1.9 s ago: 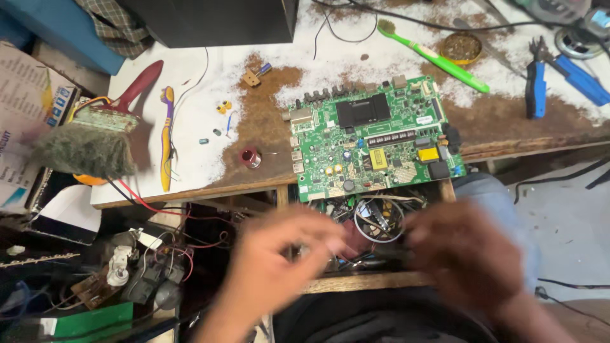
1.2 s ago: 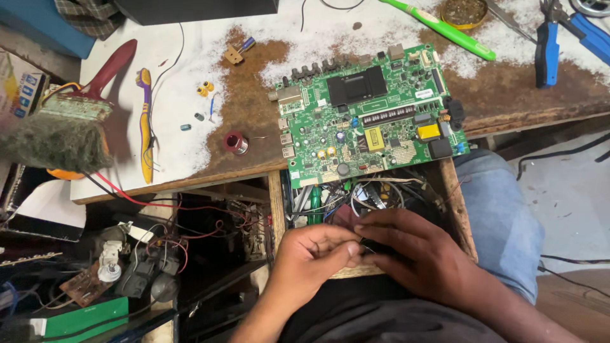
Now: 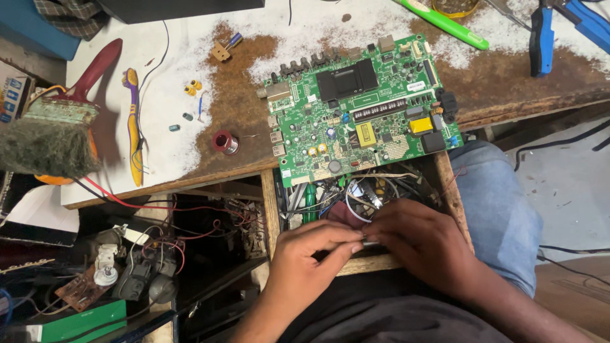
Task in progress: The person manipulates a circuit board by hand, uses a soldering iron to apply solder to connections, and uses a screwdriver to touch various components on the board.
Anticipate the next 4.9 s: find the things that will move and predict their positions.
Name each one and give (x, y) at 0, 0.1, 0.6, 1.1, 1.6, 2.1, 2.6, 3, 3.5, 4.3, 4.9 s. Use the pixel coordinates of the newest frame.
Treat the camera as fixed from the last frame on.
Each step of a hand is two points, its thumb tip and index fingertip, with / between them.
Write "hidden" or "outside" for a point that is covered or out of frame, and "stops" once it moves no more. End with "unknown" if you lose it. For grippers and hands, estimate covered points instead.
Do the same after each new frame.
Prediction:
small orange capacitor: hidden hidden hidden (341, 236) (352, 239) (303, 183) (335, 169) (337, 168) (344, 164) (338, 163) (339, 164)
left hand: (355, 246)/(356, 234) (358, 248)/(357, 237) (333, 244)/(338, 237) (331, 244)/(333, 233) (345, 253)/(348, 245) (288, 199)/(297, 184) (320, 175)/(328, 165) (327, 175)/(328, 164) (337, 168)/(335, 158) (329, 169)/(328, 159) (328, 170)/(330, 161)
right hand: (378, 238)/(372, 229) (376, 240)/(370, 231) (396, 222)/(386, 221) (371, 250)/(357, 230) (372, 239)/(369, 236) (396, 217)/(394, 220) (379, 239)/(378, 231) (376, 243)/(379, 235) stops

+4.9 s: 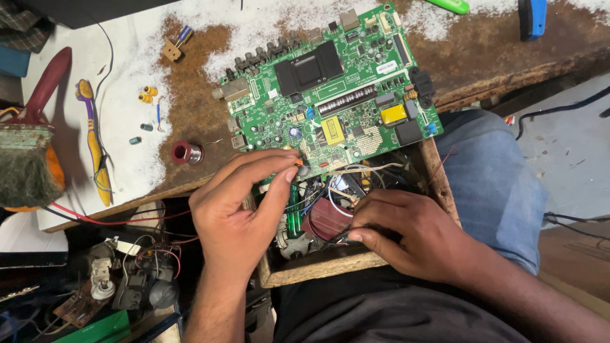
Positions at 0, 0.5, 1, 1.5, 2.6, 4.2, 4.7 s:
green circuit board: (324, 101) (324, 101) (324, 101) (324, 101) (324, 101) (335, 199) (331, 182)
small orange capacitor: (299, 162) (304, 163) (304, 167) (301, 161) (309, 165) (269, 210) (263, 197)
left hand: (290, 170)/(288, 160) (300, 172)/(294, 164) (300, 172)/(292, 166) (300, 167)/(288, 161) (311, 173)/(302, 163) (285, 259)/(270, 207) (270, 240)/(266, 197)
right hand: (354, 239)/(359, 232) (355, 240)/(359, 231) (355, 239)/(359, 232) (357, 240)/(360, 230) (367, 229)/(374, 219) (351, 117)/(345, 67) unknown

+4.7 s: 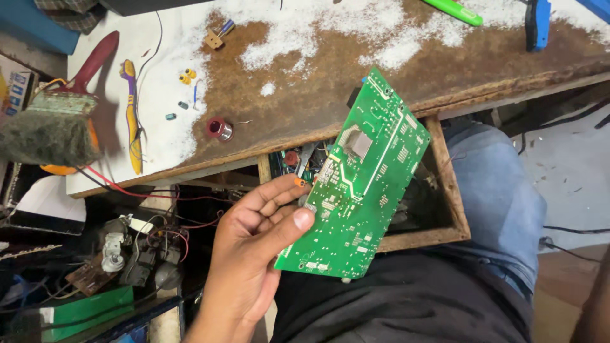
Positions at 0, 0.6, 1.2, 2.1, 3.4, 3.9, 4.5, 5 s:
green circuit board: (356, 181) (356, 204) (357, 203) (355, 204) (344, 201) (336, 198) (351, 200) (353, 199)
small orange capacitor: (299, 182) (298, 207) (300, 234) (311, 236) (306, 233) (292, 234) (290, 212) (288, 211)
yellow soldering iron: hidden outside outside (313, 64) (309, 71) outside (524, 277) (502, 272)
left hand: (303, 220)/(299, 185) (300, 243)/(296, 202) (318, 272)/(296, 228) (326, 284)/(307, 232) (321, 283)/(305, 228) (306, 288)/(296, 234) (312, 259)/(290, 211) (310, 252)/(286, 209)

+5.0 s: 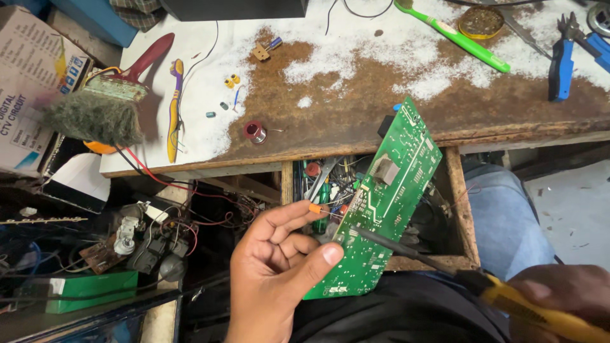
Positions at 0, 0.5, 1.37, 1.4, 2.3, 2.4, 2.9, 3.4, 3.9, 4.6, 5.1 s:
green circuit board: (379, 205) (381, 203) (403, 200) (412, 203) (496, 263) (508, 266) (494, 262) (496, 268) (492, 265) stops
small orange capacitor: (315, 208) (320, 207) (347, 231) (357, 236) (415, 314) (423, 324) outside outside outside outside outside
yellow soldering iron: (510, 300) (505, 297) hidden hidden hidden hidden outside outside outside outside outside
left hand: (333, 250)/(311, 206) (337, 250)/(318, 206) (375, 287)/(350, 229) (385, 295)/(359, 235) outside outside outside outside outside outside outside
right hand: (581, 258)/(604, 248) (577, 258)/(604, 250) (587, 213)/outside (581, 209)/outside outside outside (607, 276)/outside (587, 264)/outside (584, 264)/outside (572, 258)/outside (567, 272)/outside

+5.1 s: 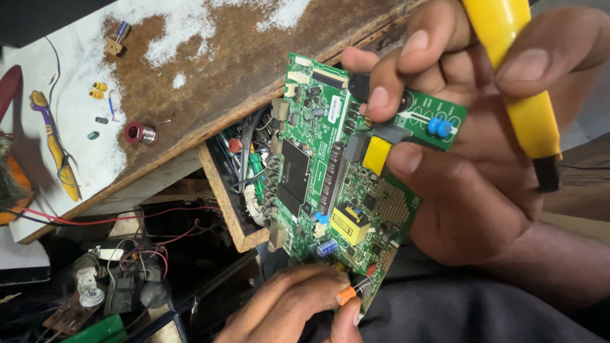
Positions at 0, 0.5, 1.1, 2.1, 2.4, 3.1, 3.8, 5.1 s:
green circuit board: (344, 177) (343, 179) (341, 179) (343, 182) (286, 185) (272, 167) (272, 157) (275, 157)
small orange capacitor: (346, 295) (348, 301) (343, 294) (319, 252) (260, 234) (216, 200) (220, 193) (224, 194)
yellow soldering iron: (499, 19) (490, 30) (485, 35) (484, 7) (326, 0) (426, 165) (420, 217) (398, 139)
left hand: (354, 299)/(340, 282) (354, 307)/(340, 283) (347, 297)/(338, 278) (348, 295)/(291, 247) (306, 275)/(246, 226) (236, 240)/(217, 199) (238, 232)/(220, 192) (241, 234)/(221, 195)
right hand: (396, 156)/(447, 77) (395, 149)/(449, 78) (397, 140)/(456, 73) (392, 104)/(473, 47) (291, 91)/(333, 41) (424, 167)/(432, 134) (430, 223)/(430, 185) (419, 145)/(424, 126)

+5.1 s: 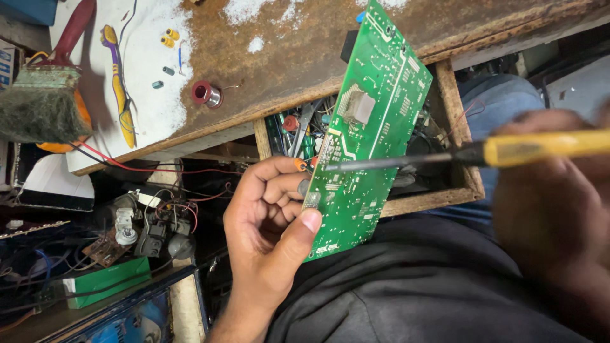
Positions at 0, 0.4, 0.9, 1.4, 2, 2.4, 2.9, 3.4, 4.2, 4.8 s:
yellow soldering iron: (510, 150) (468, 130) (451, 128) (472, 132) (500, 162) (494, 254) (505, 216) (506, 208) (454, 111) (459, 113)
right hand: (540, 163)/(551, 142) (501, 133)/(510, 115) (479, 130)/(484, 106) (504, 141)/(520, 118) (526, 170)/(544, 141) (529, 231)/(513, 222) (538, 224)/(536, 193) (550, 220)/(544, 188) (491, 113)/(496, 78) (497, 108)/(505, 77)

